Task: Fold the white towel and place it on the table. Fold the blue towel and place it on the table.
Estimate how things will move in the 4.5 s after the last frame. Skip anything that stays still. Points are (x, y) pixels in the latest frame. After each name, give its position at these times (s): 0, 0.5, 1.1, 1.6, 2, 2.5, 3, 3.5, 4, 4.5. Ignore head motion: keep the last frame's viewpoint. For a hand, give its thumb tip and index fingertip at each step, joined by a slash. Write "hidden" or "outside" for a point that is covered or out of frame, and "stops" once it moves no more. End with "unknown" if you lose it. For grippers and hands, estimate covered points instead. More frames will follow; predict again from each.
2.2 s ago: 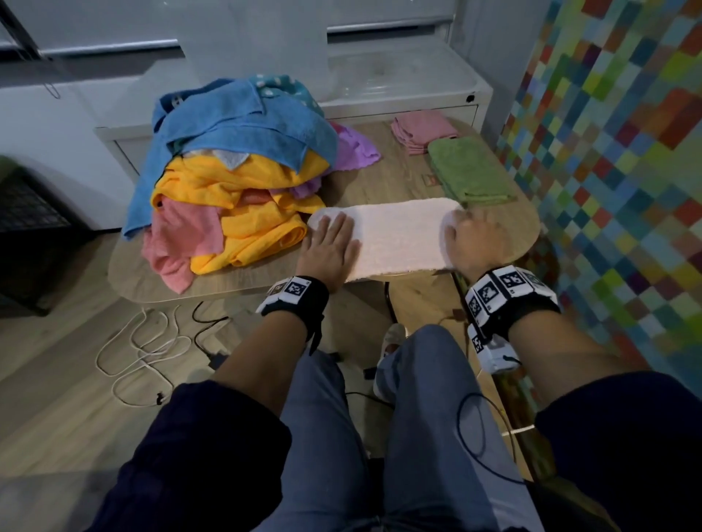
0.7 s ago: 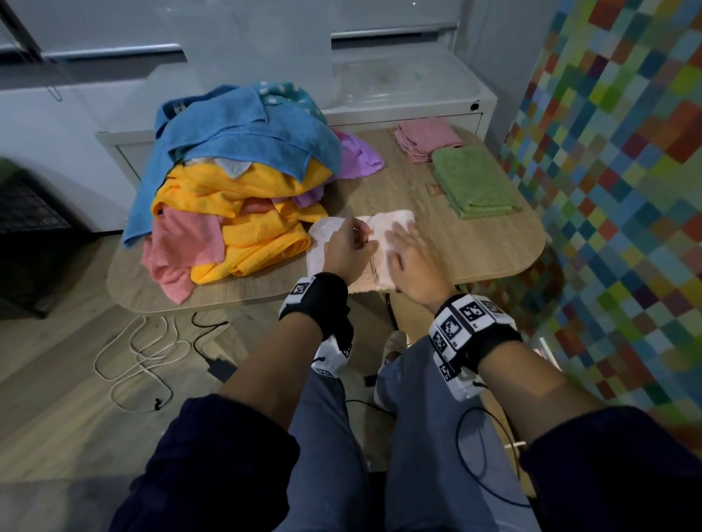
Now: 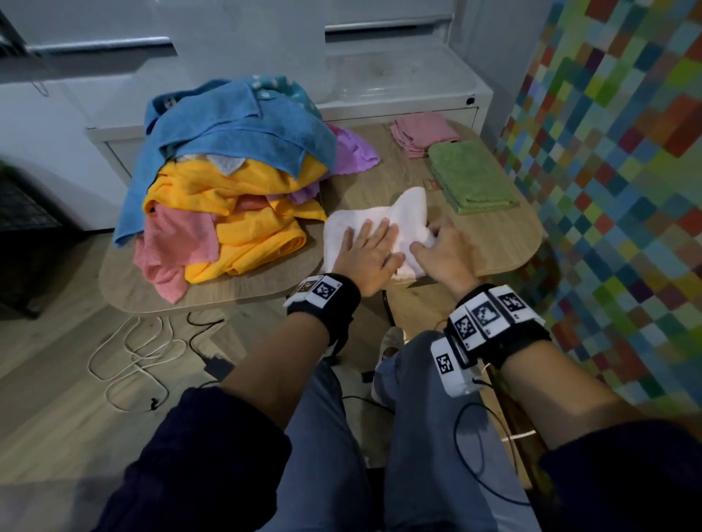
white towel: (381, 234) (378, 235) (381, 233) (407, 216) (468, 142) (463, 154) (474, 149) (441, 117) (449, 122) (449, 122)
blue towel: (197, 125) (197, 125) (197, 125) (197, 125) (197, 125) (197, 125) (197, 125) (197, 125) (197, 125) (216, 122)
folded green towel: (471, 173) (471, 173) (471, 173) (471, 173) (471, 173) (471, 173) (455, 160) (420, 122) (431, 136) (442, 150)
folded pink towel: (423, 132) (423, 132) (423, 132) (423, 132) (423, 132) (427, 121) (401, 127) (390, 132) stops
left hand: (399, 253)/(393, 225) (360, 206)/(362, 204) (365, 235)/(352, 205) (402, 199)/(379, 190) (457, 144)/(451, 157) (429, 151)/(430, 141) (400, 156)/(403, 147) (392, 164)/(393, 152) (353, 134)/(359, 113) (217, 111)/(210, 107)
right hand: (413, 242)/(427, 232) (388, 244)/(392, 208) (385, 242)/(381, 260) (413, 209)/(417, 201) (480, 143)/(475, 135) (467, 145)/(468, 150) (457, 160)/(463, 153) (429, 136)/(436, 120) (373, 102)/(376, 91) (261, 118)/(255, 126)

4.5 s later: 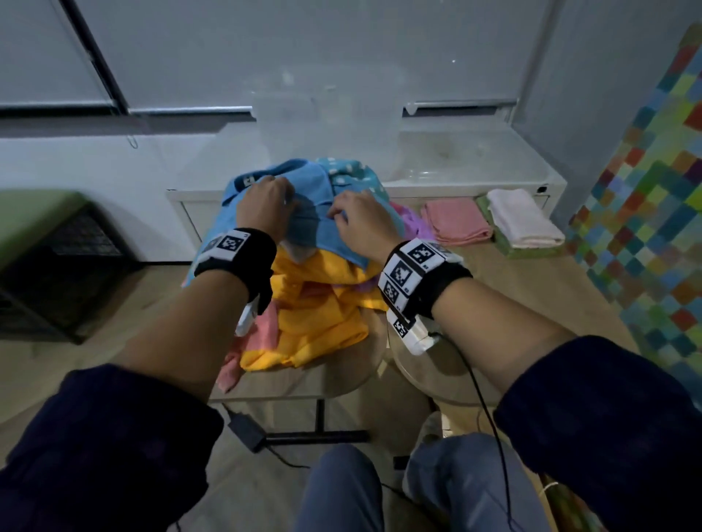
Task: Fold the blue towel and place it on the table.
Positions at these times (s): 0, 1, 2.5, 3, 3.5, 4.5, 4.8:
blue towel: (287, 197) (383, 157) (493, 314) (479, 323) (477, 325) stops
left hand: (296, 198)/(289, 193) (258, 204)/(267, 182) (407, 308)/(413, 316) (394, 302)/(404, 302) (395, 292)/(402, 300) (385, 278)/(379, 289) (379, 274)/(375, 284)
right hand: (338, 210)/(330, 214) (541, 106)/(529, 88) (700, 292)/(701, 296) (624, 306)/(632, 320) (623, 313)/(631, 321) (602, 302)/(610, 306) (598, 278)/(615, 293)

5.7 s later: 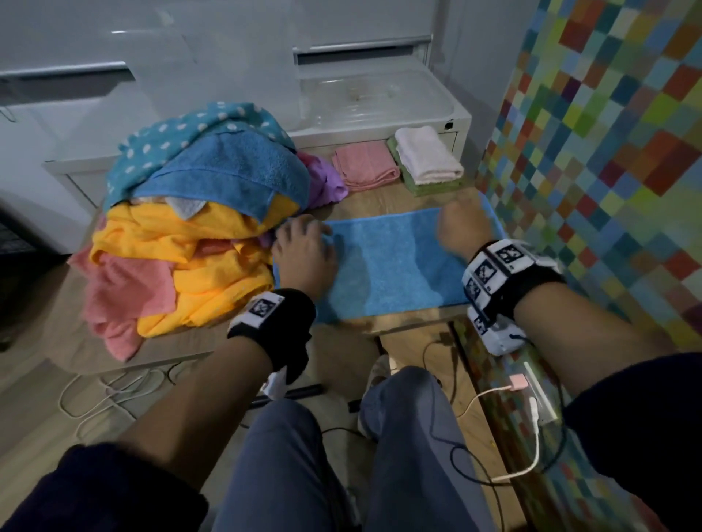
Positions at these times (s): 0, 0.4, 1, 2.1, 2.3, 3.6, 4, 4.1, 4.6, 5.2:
blue towel: (389, 261) (390, 259) (395, 265) (388, 270) (385, 270) (350, 262) (353, 265) (357, 265) (380, 263) (340, 273)
left hand: (329, 241)/(323, 232) (369, 272)/(351, 240) (370, 280)/(357, 253) (322, 291)/(314, 260) (324, 287)/(318, 255) (368, 289)/(367, 253) (373, 287)/(367, 252) (377, 286)/(370, 252) (366, 255)/(374, 243) (320, 257)/(310, 249)
right hand: (446, 220)/(449, 217) (386, 255)/(390, 230) (381, 276)/(383, 249) (484, 280)/(517, 274) (471, 273)/(482, 261) (380, 253)/(381, 229) (407, 251)/(434, 230) (405, 261)/(427, 256) (424, 250)/(428, 232) (348, 262)/(354, 250)

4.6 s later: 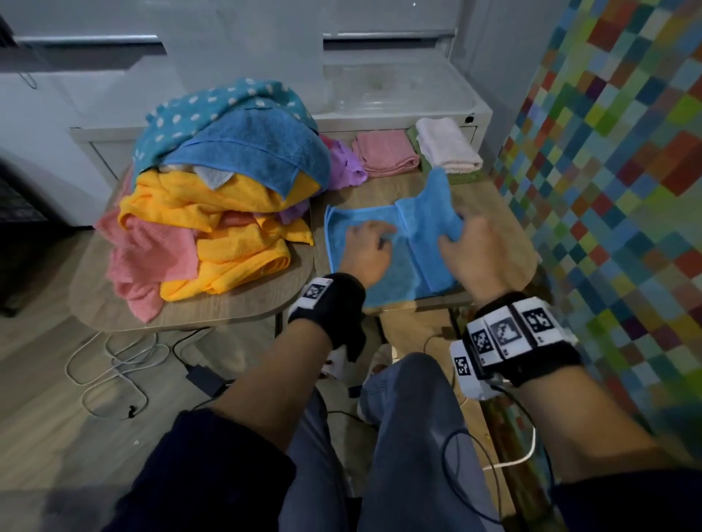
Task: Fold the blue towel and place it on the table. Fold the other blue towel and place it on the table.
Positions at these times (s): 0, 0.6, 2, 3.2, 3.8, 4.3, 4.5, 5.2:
blue towel: (400, 243) (362, 250) (458, 194) (443, 131) stops
blue towel: (254, 145) (254, 145) (254, 145) (254, 145) (257, 136) (243, 143) (243, 140) (273, 155)
left hand: (385, 237)/(393, 226) (338, 237)/(328, 229) (421, 184)/(423, 179) (409, 151)/(415, 137) (233, 146)/(222, 130) (208, 140)/(206, 124) (213, 141)/(212, 118) (252, 122)/(257, 116)
right hand: (443, 234)/(448, 217) (369, 240)/(374, 231) (475, 185)/(490, 182) (438, 143)/(438, 131) (263, 153)/(254, 157) (271, 133)/(261, 140) (262, 107)/(248, 103) (306, 167)/(304, 158)

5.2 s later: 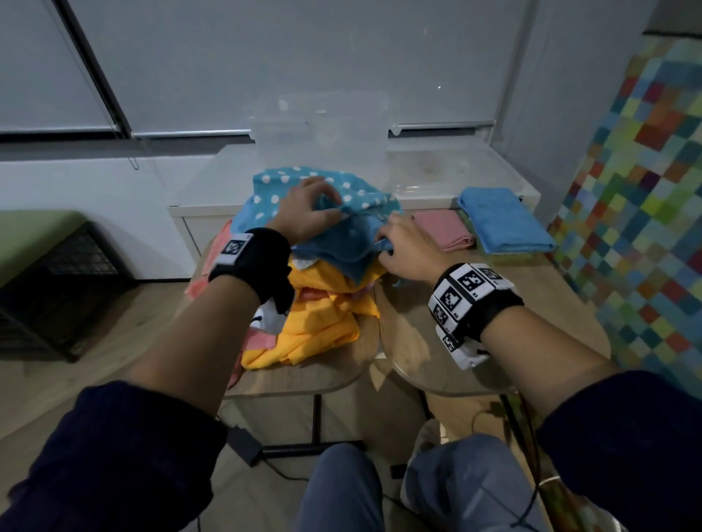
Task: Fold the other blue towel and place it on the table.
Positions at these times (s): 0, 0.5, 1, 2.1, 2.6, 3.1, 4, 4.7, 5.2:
blue towel: (351, 239) (348, 219) (401, 223) (498, 326) (477, 321) (496, 297) (465, 258) (467, 313) (466, 322)
teal polka-dot cloth: (302, 191) (316, 165) (332, 174) (305, 222) stops
left hand: (345, 218)/(343, 208) (290, 168)/(282, 173) (321, 203)/(323, 193) (446, 248)/(452, 245) (363, 233)/(364, 229) (390, 180)/(393, 181) (371, 133)/(367, 130) (390, 328)/(387, 316) (377, 360)/(379, 338)
right hand: (381, 251)/(379, 242) (422, 198)/(422, 203) (511, 182)/(505, 186) (534, 232)/(539, 218) (609, 250)/(589, 243) (665, 185)/(660, 174) (598, 156)/(584, 153) (575, 312)/(566, 313) (571, 347)/(575, 337)

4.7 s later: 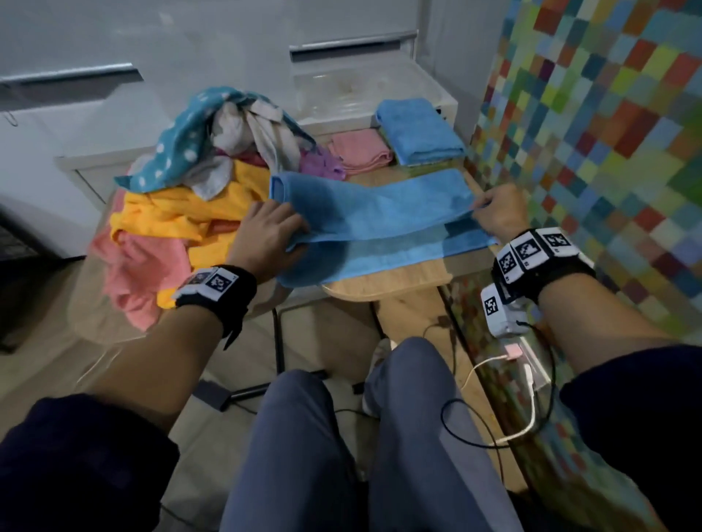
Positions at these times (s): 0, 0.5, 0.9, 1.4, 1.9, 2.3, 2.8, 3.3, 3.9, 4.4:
blue towel: (378, 222) (378, 230) (379, 235) (381, 233) (385, 233) (387, 231) (393, 232) (387, 233) (387, 234) (379, 235)
left hand: (301, 245)/(299, 234) (298, 280)/(298, 259) (290, 290)/(284, 268) (277, 271)/(281, 262) (359, 262)/(346, 237) (345, 255)/(335, 237) (287, 214)/(288, 211) (271, 209)/(280, 194) (299, 242)/(289, 230) (275, 239)/(280, 228)
right hand: (479, 208)/(472, 211) (474, 240)/(479, 231) (485, 251)/(476, 251) (479, 251)/(476, 253) (388, 253)/(396, 227) (402, 248)/(408, 226) (398, 248)/(411, 229) (320, 238)/(320, 211) (355, 247)/(356, 222) (483, 245)/(472, 235)

